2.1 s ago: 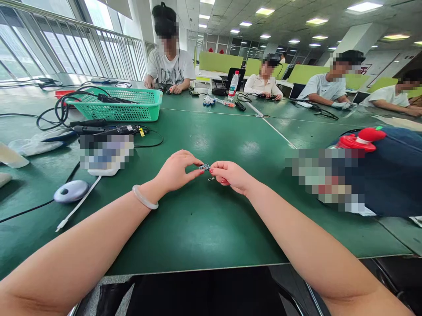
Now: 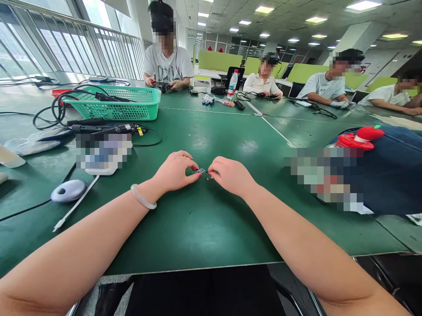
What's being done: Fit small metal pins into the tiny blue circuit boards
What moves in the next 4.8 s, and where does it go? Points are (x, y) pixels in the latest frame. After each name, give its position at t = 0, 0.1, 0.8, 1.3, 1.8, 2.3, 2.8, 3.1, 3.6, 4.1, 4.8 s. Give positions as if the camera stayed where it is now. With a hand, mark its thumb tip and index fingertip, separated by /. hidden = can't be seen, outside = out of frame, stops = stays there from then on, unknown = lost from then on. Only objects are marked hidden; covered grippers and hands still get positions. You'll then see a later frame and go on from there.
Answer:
right hand: (212, 172)/(212, 175) (210, 172)/(212, 176) (209, 172)/(210, 177) (208, 173)/(206, 171) (212, 175)/(210, 177) (214, 175)/(210, 181) (214, 179)/(208, 179) (216, 176)/(215, 180) (213, 177)/(213, 181) (205, 172)/(204, 176) (205, 189)/(207, 190)

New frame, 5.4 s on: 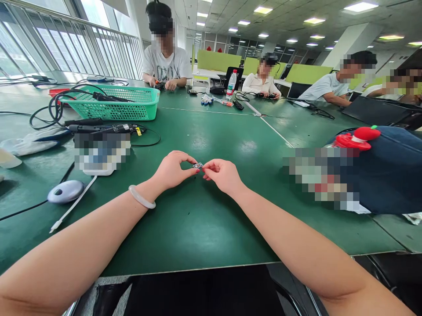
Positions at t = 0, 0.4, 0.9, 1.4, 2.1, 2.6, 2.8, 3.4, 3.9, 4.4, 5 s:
tiny blue circuit board: (198, 166) (194, 163) (197, 165) (198, 165) (199, 167) (199, 168) (200, 168) (199, 168) (197, 167) (188, 164) (141, 159)
left hand: (199, 170)/(197, 165) (196, 167)/(193, 164) (198, 170)/(196, 165) (199, 171)/(196, 165) (199, 172)/(199, 166) (199, 171)/(203, 163) (198, 172)/(203, 165) (199, 172)/(203, 165) (199, 167)/(199, 166) (192, 167)/(191, 160) (145, 162)/(144, 158)
right hand: (205, 169)/(203, 170) (196, 181)/(192, 180) (205, 168)/(203, 171) (205, 167)/(204, 170) (203, 168)/(203, 167) (203, 170)/(202, 170) (203, 170)/(202, 170) (203, 170)/(202, 169) (197, 172)/(199, 172) (194, 175)/(201, 174) (202, 169)/(201, 170)

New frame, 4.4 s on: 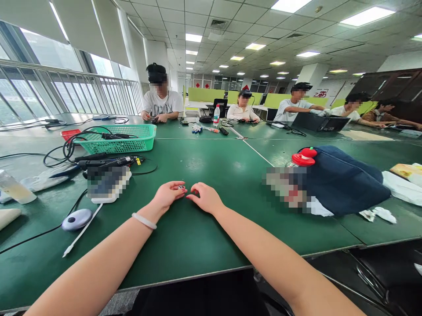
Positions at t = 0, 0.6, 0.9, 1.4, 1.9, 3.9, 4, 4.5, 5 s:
tiny blue circuit board: (181, 187) (143, 186) hidden hidden hidden hidden hidden hidden hidden
left hand: (185, 189)/(184, 184) (146, 188)/(145, 184) (148, 183)/(149, 180) (187, 184)/(188, 179) (188, 181)/(192, 184) (188, 188)/(193, 184) (188, 184)/(192, 179) (191, 190)/(193, 184) (193, 189)/(193, 184)
right hand: (187, 196)/(192, 194) (193, 190)/(193, 191) (197, 189)/(196, 192) (194, 198)/(194, 192) (193, 197)/(191, 196) (188, 199)/(184, 185) (200, 187)/(197, 184) (196, 202)/(195, 200) (199, 189)/(197, 190)

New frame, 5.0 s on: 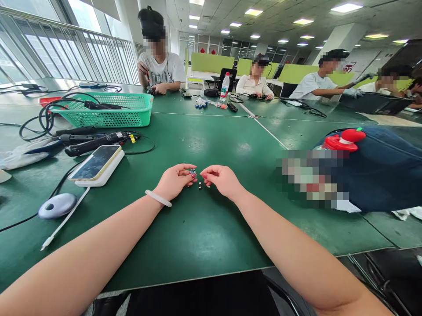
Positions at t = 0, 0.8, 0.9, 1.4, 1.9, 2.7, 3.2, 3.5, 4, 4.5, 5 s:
left hand: (196, 175)/(196, 168) (198, 179)/(200, 170) (198, 180)/(202, 171) (200, 182)/(202, 171) (197, 176)/(197, 169) (196, 179)/(198, 171) (200, 183)/(199, 176) (195, 178)/(195, 172) (191, 173)/(190, 168) (192, 173)/(190, 168) (193, 176)/(192, 170)
right hand: (204, 175)/(201, 176) (201, 174)/(204, 179) (201, 174)/(204, 179) (201, 173)/(203, 179) (210, 185)/(211, 186) (210, 177)/(208, 182) (203, 176)/(200, 180) (202, 174)/(198, 178) (192, 185)/(191, 187) (189, 185)/(195, 185) (198, 176)/(197, 180)

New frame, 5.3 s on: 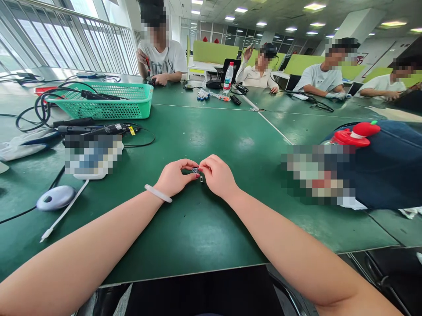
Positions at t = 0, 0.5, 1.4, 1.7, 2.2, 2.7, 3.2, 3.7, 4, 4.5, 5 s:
small silver metal connector: (201, 179) (201, 179) (201, 179) (201, 179) (201, 179) (201, 179) (201, 179) (201, 179) (201, 178) (204, 175) (207, 172)
right hand: (204, 167)/(201, 172) (203, 167)/(200, 170) (210, 176)/(209, 180) (213, 180)/(211, 182) (209, 185)/(211, 186) (210, 184)/(208, 186) (207, 171)/(204, 173) (211, 167)/(200, 167) (199, 180)/(205, 182) (202, 177)/(203, 180) (215, 170)/(213, 176)

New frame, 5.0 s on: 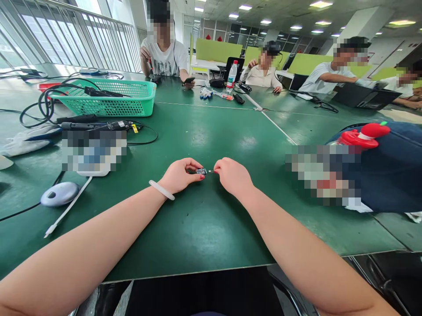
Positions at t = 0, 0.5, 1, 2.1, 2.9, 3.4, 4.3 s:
left hand: (205, 177)/(202, 170) (206, 179)/(201, 172) (203, 175)/(201, 169) (144, 157)/(148, 153) (141, 150)/(144, 149) (184, 155)/(186, 153) (194, 155)/(197, 153)
right hand: (218, 169)/(216, 174) (209, 170)/(206, 174) (207, 172)/(205, 170) (214, 163)/(212, 168) (211, 167)/(210, 173) (209, 169)/(208, 169) (202, 163)/(199, 157)

